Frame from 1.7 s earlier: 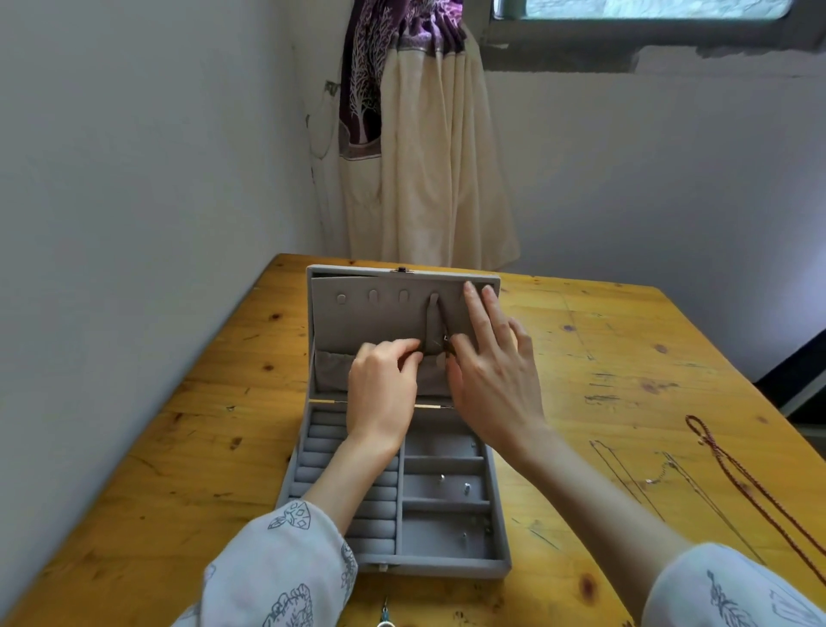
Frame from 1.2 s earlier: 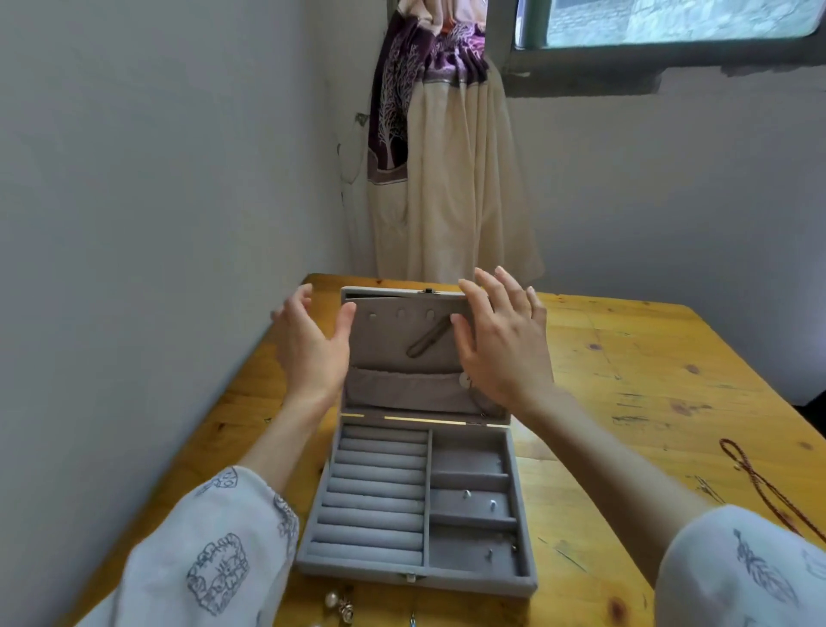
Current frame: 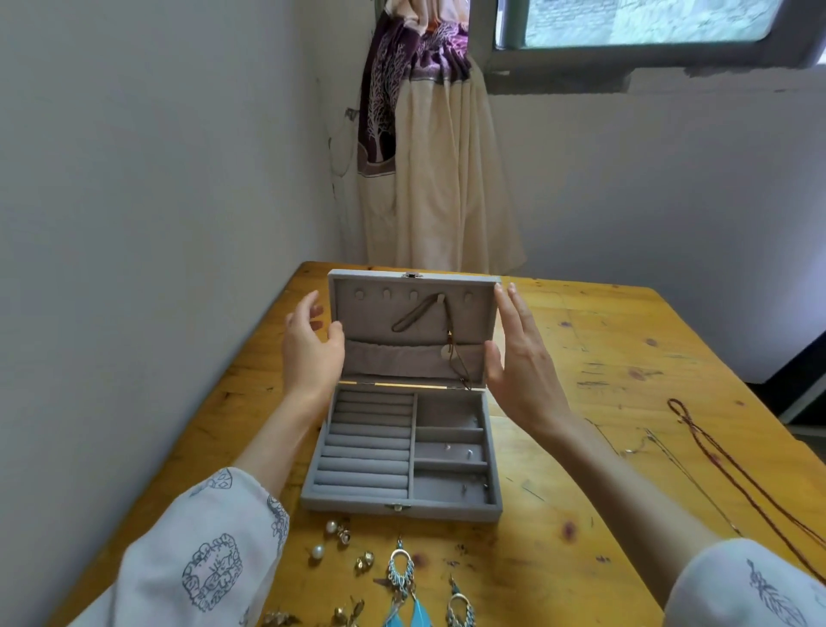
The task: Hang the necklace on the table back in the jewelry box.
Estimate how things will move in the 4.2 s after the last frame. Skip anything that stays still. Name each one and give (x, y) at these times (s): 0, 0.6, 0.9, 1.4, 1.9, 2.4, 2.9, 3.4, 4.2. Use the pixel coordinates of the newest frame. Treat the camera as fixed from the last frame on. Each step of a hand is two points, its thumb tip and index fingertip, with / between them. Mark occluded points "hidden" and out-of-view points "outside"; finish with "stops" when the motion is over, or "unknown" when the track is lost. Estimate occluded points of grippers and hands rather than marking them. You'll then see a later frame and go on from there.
dark red cord necklace: (738, 476) (738, 476) (716, 438) (792, 508) (677, 424) (519, 407) (544, 454) (453, 517) (442, 504)
left hand: (331, 315)/(312, 286) (582, 464)/(575, 420) (594, 494)/(570, 434) (600, 464)/(584, 432) (657, 342)/(639, 285) (438, 393)/(451, 399) (440, 458)/(456, 458) (424, 426)/(433, 407) (431, 413)/(438, 401)
right hand: (490, 339)/(495, 279) (706, 442)/(691, 421) (710, 453)/(725, 458) (762, 403)/(761, 409) (670, 266)/(668, 279) (568, 359)/(550, 351) (596, 326)/(569, 322) (452, 443)/(438, 464) (450, 437)/(433, 462)

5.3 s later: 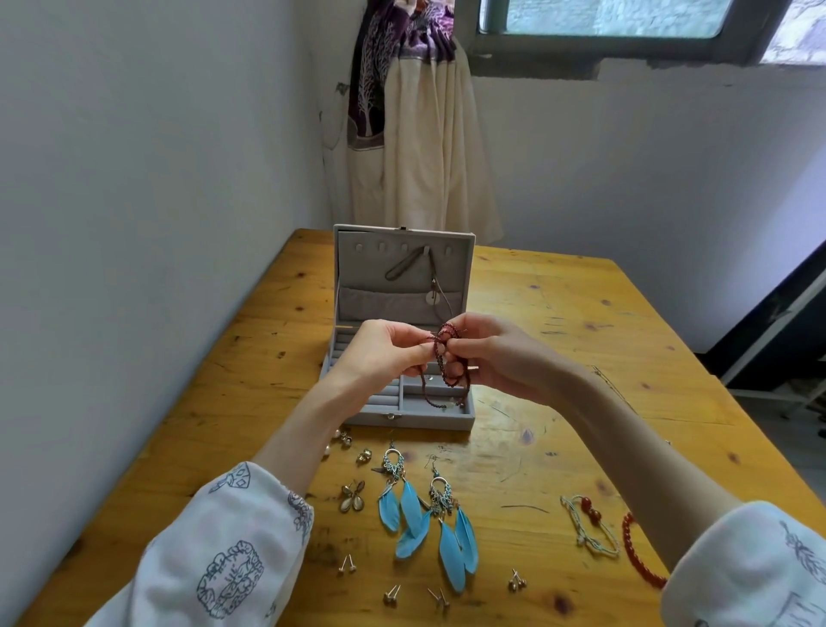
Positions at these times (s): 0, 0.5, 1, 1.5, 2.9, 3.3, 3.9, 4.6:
brown cord necklace with round pendant: (422, 270) (422, 270) (422, 270) (422, 270) (422, 270) (422, 270) (422, 270) (418, 251)
dark red cord necklace: (444, 365) (448, 355) (431, 320) (442, 301) (449, 267) stops
left hand: (438, 343)/(443, 339) (448, 337)/(454, 345) (415, 304)/(419, 308) (438, 293)/(439, 289) (449, 238)/(441, 245) (444, 234)/(440, 240) (442, 249)/(441, 260) (433, 279)/(443, 253)
right hand: (442, 349)/(434, 343) (442, 326)/(439, 316) (432, 328)/(427, 327) (446, 282)/(448, 296) (460, 242)/(457, 255) (464, 247)/(464, 261) (463, 257)/(469, 269) (470, 259)/(456, 253)

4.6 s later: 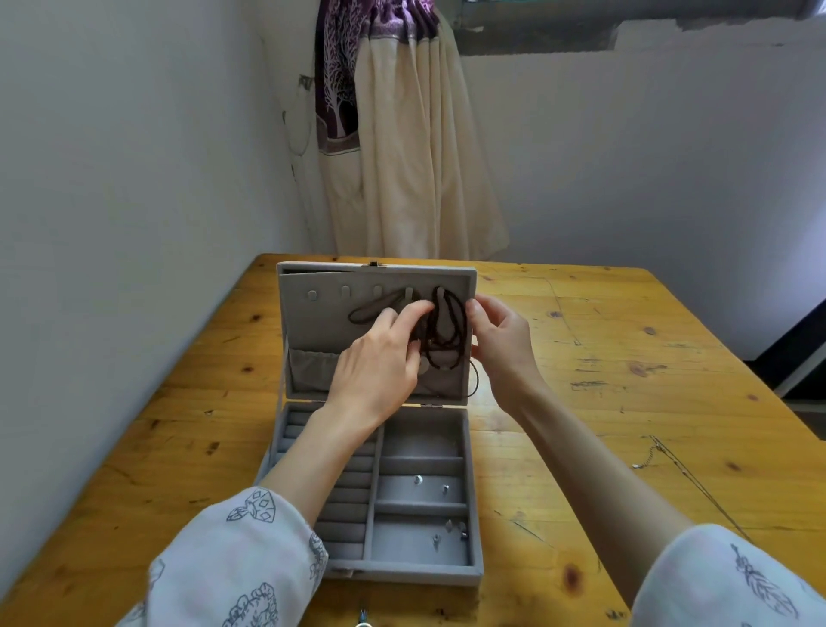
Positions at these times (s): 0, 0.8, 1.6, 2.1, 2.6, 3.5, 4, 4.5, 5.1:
brown cord necklace with round pendant: (387, 306) (390, 297) (403, 328) (403, 316) stops
silver chain necklace with oval pendant: (614, 473) (614, 473) (614, 473) (614, 473) (614, 473) (676, 528) (706, 554) outside outside
left hand: (418, 333)/(431, 293) (405, 333)/(405, 317) (370, 272)/(353, 262) (375, 314)/(373, 316) (387, 327)/(390, 316) (439, 433)/(433, 377) (584, 585)/(573, 507) (589, 560)/(580, 503) (462, 505)/(476, 520)
right hand: (470, 299)/(450, 293) (459, 324)/(466, 303) (407, 320)/(410, 317) (398, 351)/(410, 336) (410, 358)/(416, 342) (546, 451)/(531, 423) (662, 531)/(686, 563) (638, 489)/(653, 531) (519, 471)/(523, 491)

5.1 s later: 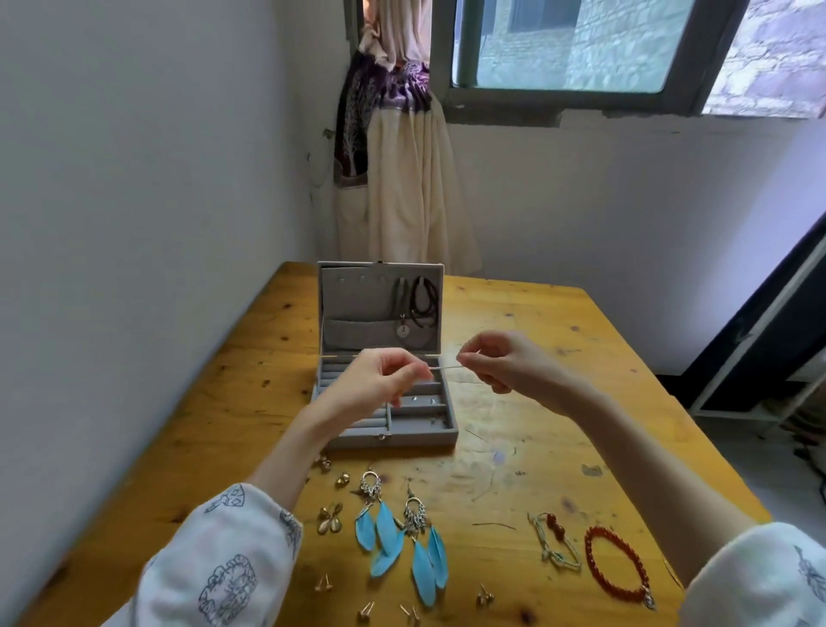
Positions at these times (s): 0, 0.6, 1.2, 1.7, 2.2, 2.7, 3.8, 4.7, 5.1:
silver chain necklace with oval pendant: (445, 368) (362, 298) (367, 270) (367, 281) (371, 279) (369, 273) (374, 289) stops
left hand: (427, 369)/(434, 378) (359, 287)/(358, 298) (372, 241)/(368, 248) (374, 264)/(368, 268) (365, 287)/(364, 282) (359, 267)/(356, 284) (365, 291)/(359, 307) (486, 409)/(490, 395) (517, 457)/(506, 410)
right hand: (456, 355)/(457, 364) (378, 312)/(373, 319) (372, 272)/(366, 275) (370, 285)/(364, 285) (387, 276)/(382, 281) (389, 268)/(387, 277) (389, 283)/(382, 305) (536, 386)/(531, 390) (585, 421)/(593, 433)

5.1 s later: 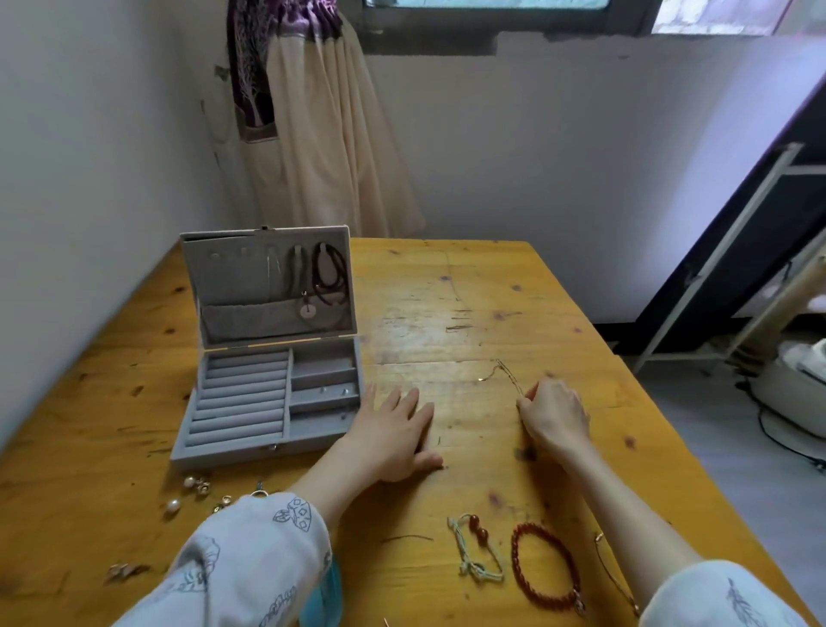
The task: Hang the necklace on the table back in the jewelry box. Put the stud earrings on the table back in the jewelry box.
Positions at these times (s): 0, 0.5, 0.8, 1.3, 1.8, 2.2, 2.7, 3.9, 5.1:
thin chain necklace with small charm: (511, 380) (489, 388) (411, 391) (277, 351) (225, 256) (227, 242) (235, 280) (237, 279) (239, 275)
left hand: (443, 451)/(435, 394) (442, 447)/(430, 399) (408, 403)/(422, 343) (286, 348)/(289, 366) (222, 256)/(223, 262) (225, 235)/(221, 246) (235, 272)/(237, 280) (221, 302)/(239, 285) (214, 413)/(235, 381)
right hand: (524, 397)/(533, 409) (489, 355)/(486, 367) (419, 349)/(423, 365) (312, 351)/(307, 358) (259, 252)/(263, 260) (263, 237)/(268, 253) (261, 275)/(250, 294) (268, 301)/(261, 285) (263, 392)/(252, 371)

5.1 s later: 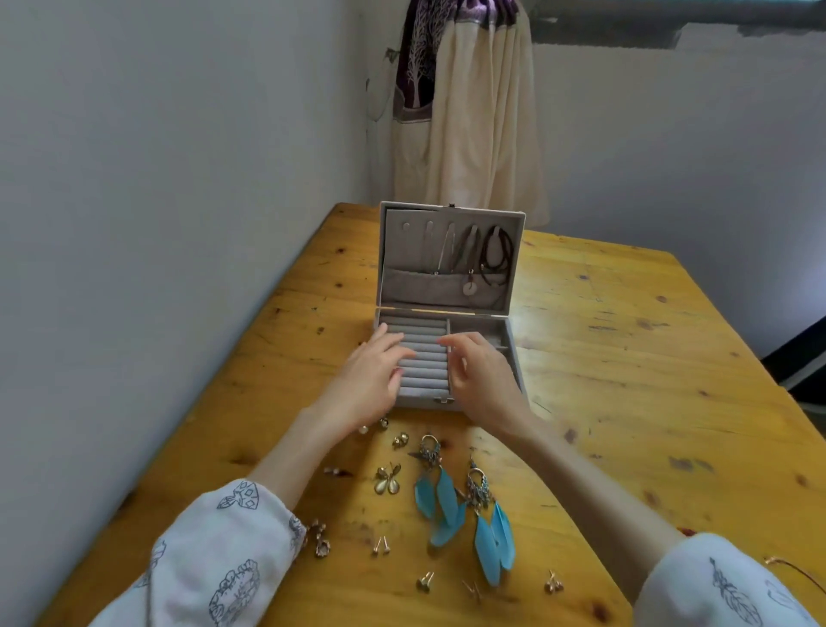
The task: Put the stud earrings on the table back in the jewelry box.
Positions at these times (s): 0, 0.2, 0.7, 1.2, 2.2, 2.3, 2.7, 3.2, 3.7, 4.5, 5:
pair of gold stud earrings: (400, 440) (400, 440) (399, 441) (418, 428) (447, 407) (448, 407) (443, 356) (441, 317) (439, 324) stops
pair of silver stud earrings: (383, 421) (383, 421) (383, 421) (383, 421) (399, 419) (401, 419) (394, 356) (433, 320) (430, 322) (431, 331) (433, 328)
left hand: (403, 363)/(418, 339) (370, 423)/(386, 392) (329, 450)/(340, 419) (331, 446)/(340, 420) (397, 417)/(401, 407) (401, 410)/(407, 404) (396, 349)/(388, 351) (440, 313)/(427, 313) (435, 315)/(429, 315) (426, 315)/(434, 320) (432, 312)/(437, 310)
right hand: (449, 353)/(435, 333) (429, 417)/(413, 403) (402, 432)/(399, 407) (415, 427)/(418, 423) (452, 419)/(447, 412) (454, 411)/(450, 406) (439, 358)/(436, 350) (441, 312)/(441, 312) (439, 318)/(441, 318) stops

